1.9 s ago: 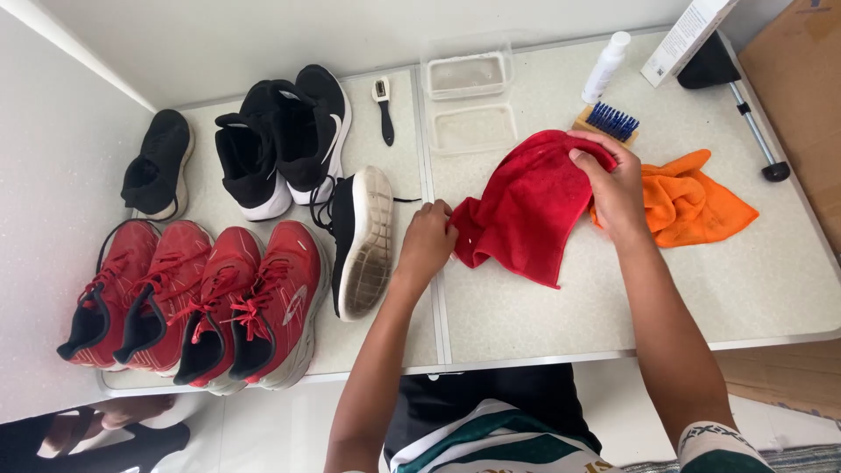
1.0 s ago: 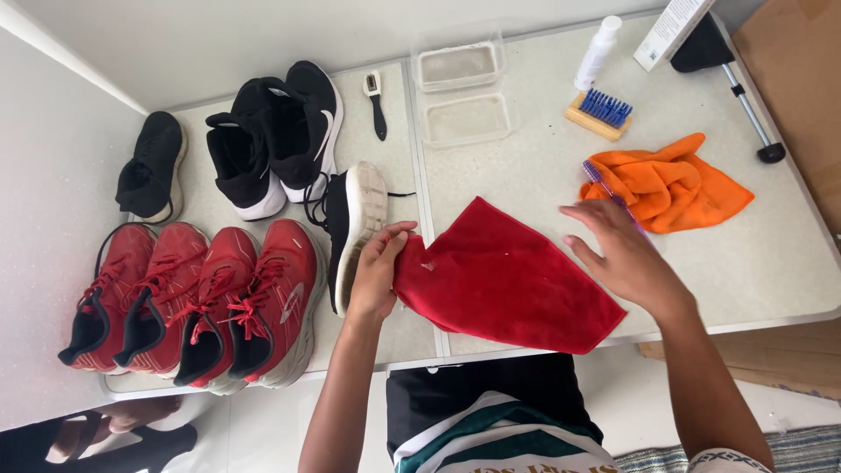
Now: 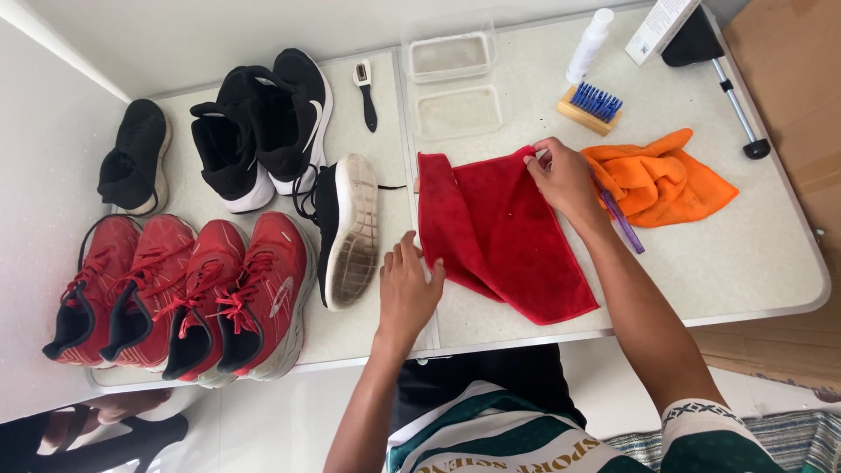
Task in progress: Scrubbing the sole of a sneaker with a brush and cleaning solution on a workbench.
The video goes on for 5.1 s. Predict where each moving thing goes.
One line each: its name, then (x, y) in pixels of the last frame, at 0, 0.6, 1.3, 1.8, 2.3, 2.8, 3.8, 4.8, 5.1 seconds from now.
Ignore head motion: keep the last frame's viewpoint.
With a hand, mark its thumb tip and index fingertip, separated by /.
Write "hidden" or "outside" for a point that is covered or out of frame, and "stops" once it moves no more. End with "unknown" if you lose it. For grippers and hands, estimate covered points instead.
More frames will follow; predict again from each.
red cloth: (499, 234) (479, 252) stops
black sneaker with white sole: (346, 231) (346, 231) (350, 233) (356, 226) (414, 225) (414, 224) (413, 218) (407, 220) (400, 221)
left hand: (440, 266)/(416, 235) (398, 295)/(384, 275) (342, 187)/(319, 196) (361, 179)/(354, 187) (405, 172)/(420, 185) (408, 169)/(415, 181) (410, 164)/(420, 175) (405, 163)/(424, 178) (394, 159)/(424, 171)
right hand: (530, 161)/(536, 153) (543, 152)/(541, 148) (528, 159)/(536, 142) (526, 159)/(534, 143) (527, 158)/(535, 141) (507, 168)/(511, 144) (456, 217)/(443, 213) (582, 121)/(601, 95) (582, 132)/(611, 85)

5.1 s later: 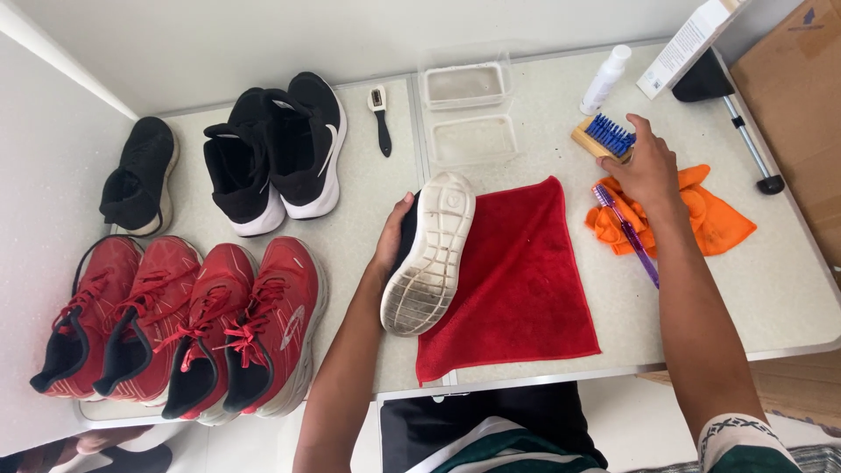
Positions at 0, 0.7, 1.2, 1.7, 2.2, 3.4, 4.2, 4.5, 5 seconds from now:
wooden brush with blue bristles: (605, 138) (486, 48) (468, 66) (457, 69) (461, 69) (465, 127) (467, 120) (485, 94) (499, 133)
left hand: (417, 188)/(444, 199) (413, 192)/(442, 200) (415, 192)/(440, 200) (415, 192)/(437, 204) (416, 193)/(435, 209) (415, 191)/(438, 201) (416, 199)/(428, 198) (414, 194)/(436, 190) (407, 184)/(431, 180)
right hand: (601, 164)/(630, 119) (481, 41)/(481, 16) (471, 66)/(458, 47) (458, 77)/(452, 57) (458, 79)/(454, 54) (464, 138)/(454, 118) (469, 131)/(457, 105) (482, 107)/(488, 68) (509, 138)/(507, 106)

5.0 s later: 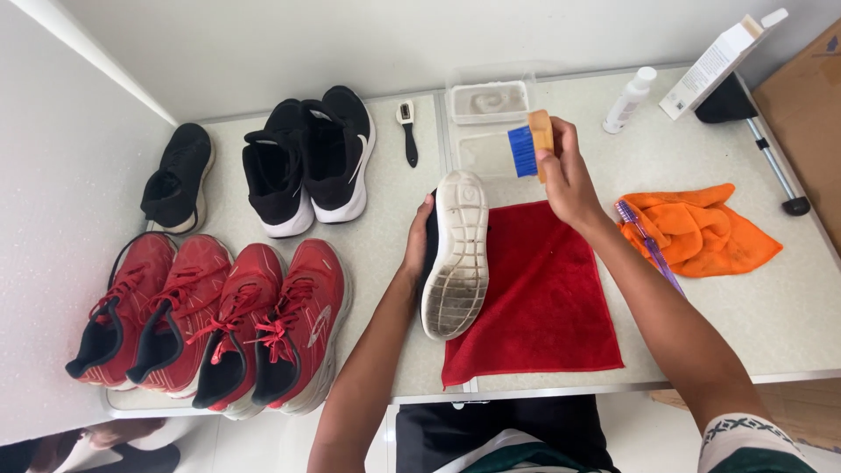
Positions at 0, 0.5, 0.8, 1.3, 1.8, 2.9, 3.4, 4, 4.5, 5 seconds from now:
black sneaker with white sole: (456, 256) (456, 257) (452, 252) (453, 258) (451, 256) (454, 256) (453, 256) (467, 248) (474, 234) (479, 236)
wooden brush with blue bristles: (532, 146) (483, 233) (471, 279) (488, 238) (490, 237) (479, 288) (487, 280) (505, 233) (524, 251) (524, 251)
left hand: (444, 191)/(464, 188) (433, 194)/(442, 183) (439, 193)/(448, 183) (446, 193)/(455, 184) (455, 197)/(464, 200) (456, 187)/(462, 191) (463, 187)/(465, 189) (437, 193)/(428, 181) (469, 212)/(436, 174) (467, 206)/(443, 184)
right hand: (543, 150)/(541, 120) (476, 258)/(479, 212) (467, 304)/(460, 257) (491, 258)/(482, 218) (495, 257)/(485, 221) (469, 318)/(457, 295) (478, 314)/(466, 292) (498, 244)/(498, 216) (517, 273)/(518, 240) (519, 267)/(516, 240)

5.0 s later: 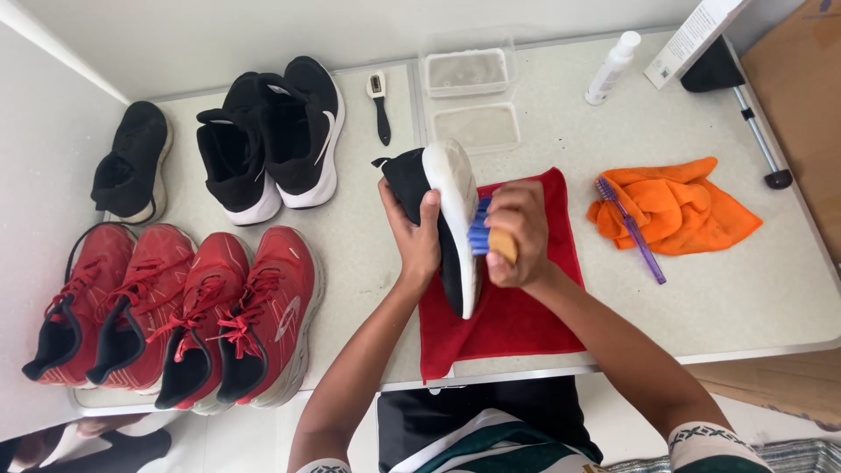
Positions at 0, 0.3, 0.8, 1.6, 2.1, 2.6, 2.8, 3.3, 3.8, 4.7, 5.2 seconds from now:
wooden brush with blue bristles: (493, 238) (501, 229) (496, 241) (504, 226) (504, 231) (508, 223) (507, 225) (496, 239) (500, 233) (494, 246) (504, 217)
left hand: (431, 192)/(407, 167) (429, 197)/(409, 173) (431, 195)/(411, 177) (432, 191)/(416, 174) (441, 197)/(422, 178) (440, 193)/(423, 176) (430, 189)/(419, 170) (429, 190)/(413, 174) (424, 188)/(410, 171) (428, 191)/(412, 175) (416, 197)/(396, 179)
right hand: (487, 255)/(485, 226) (496, 246)/(493, 219) (489, 257)/(488, 231) (502, 238)/(495, 218) (498, 246)/(494, 221) (504, 234)/(499, 212) (501, 235)/(497, 211) (492, 253)/(485, 230) (494, 247)/(489, 223) (484, 264)/(485, 231) (501, 227)/(510, 202)

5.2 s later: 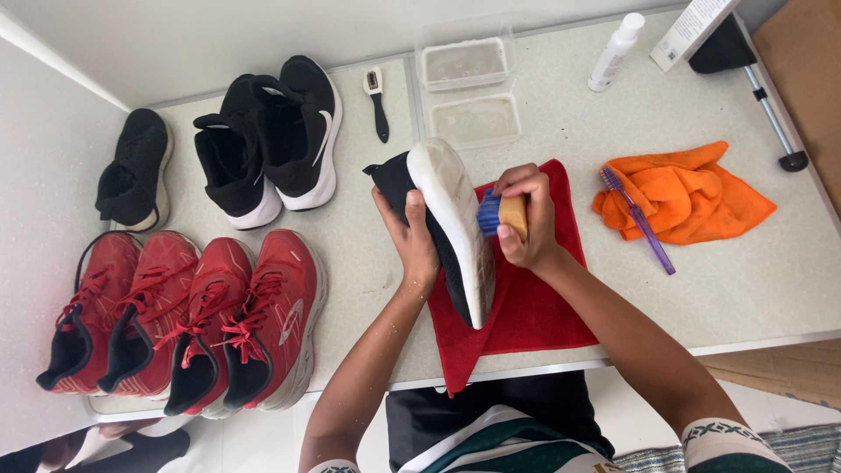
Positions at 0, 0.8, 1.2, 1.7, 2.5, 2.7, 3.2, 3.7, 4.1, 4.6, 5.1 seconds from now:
black sneaker with white sole: (443, 227) (439, 225) (430, 221) (437, 225) (428, 221) (425, 218) (433, 220) (431, 219) (464, 214) (457, 208) (443, 203)
wooden brush with blue bristles: (503, 214) (494, 228) (486, 250) (495, 226) (488, 226) (486, 239) (494, 217) (486, 225) (520, 193) (517, 184) (481, 190)
left hand: (412, 197)/(392, 179) (409, 185)/(397, 173) (407, 188)/(387, 172) (398, 184)/(386, 172) (392, 189)/(367, 180) (390, 186)/(374, 173) (389, 177)/(383, 169) (377, 182)/(383, 184) (450, 188)/(446, 189) (464, 196)/(442, 183) (426, 165)/(451, 177)
right hand: (499, 225)/(509, 198) (488, 245)/(496, 216) (476, 271)/(486, 237) (489, 238)/(497, 211) (483, 237)/(489, 211) (476, 256)/(484, 225) (489, 226)/(491, 201) (481, 234)/(471, 203) (528, 189)/(517, 168) (526, 193)/(525, 167) (478, 207)/(482, 157)

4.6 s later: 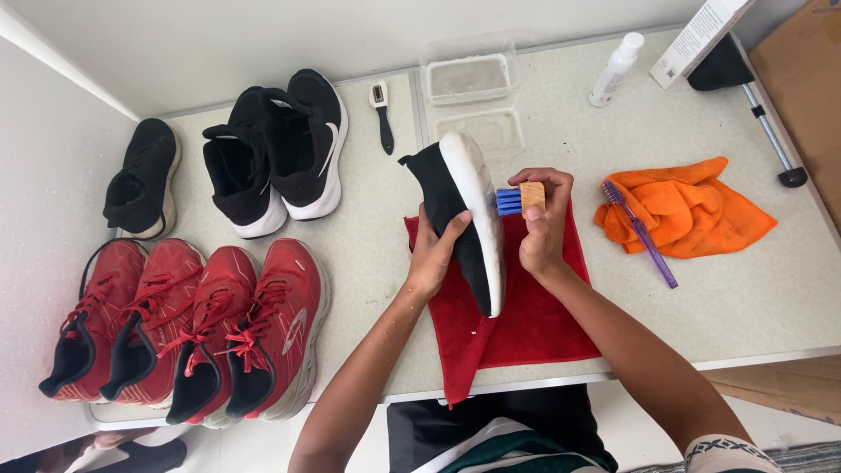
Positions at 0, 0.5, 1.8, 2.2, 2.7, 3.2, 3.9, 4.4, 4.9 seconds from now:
black sneaker with white sole: (463, 221) (448, 216) (436, 206) (408, 203) (417, 205) stops
wooden brush with blue bristles: (522, 198) (486, 204) (492, 214) (477, 250) (482, 220) (471, 258) (480, 238) (469, 264) (478, 252)
left hand: (470, 209)/(447, 196) (432, 179)/(456, 190) (430, 191)/(434, 184) (399, 203)/(400, 190) (403, 208)/(416, 194) (407, 210)/(419, 196) (402, 212)/(411, 192) stops
right hand: (531, 207)/(530, 182) (483, 220)/(487, 171) (486, 230)/(488, 189) (464, 280)/(470, 228) (475, 237)/(477, 200) (459, 289)/(458, 242) (471, 259)/(470, 216) (459, 304)/(450, 259) (471, 276)/(464, 228)

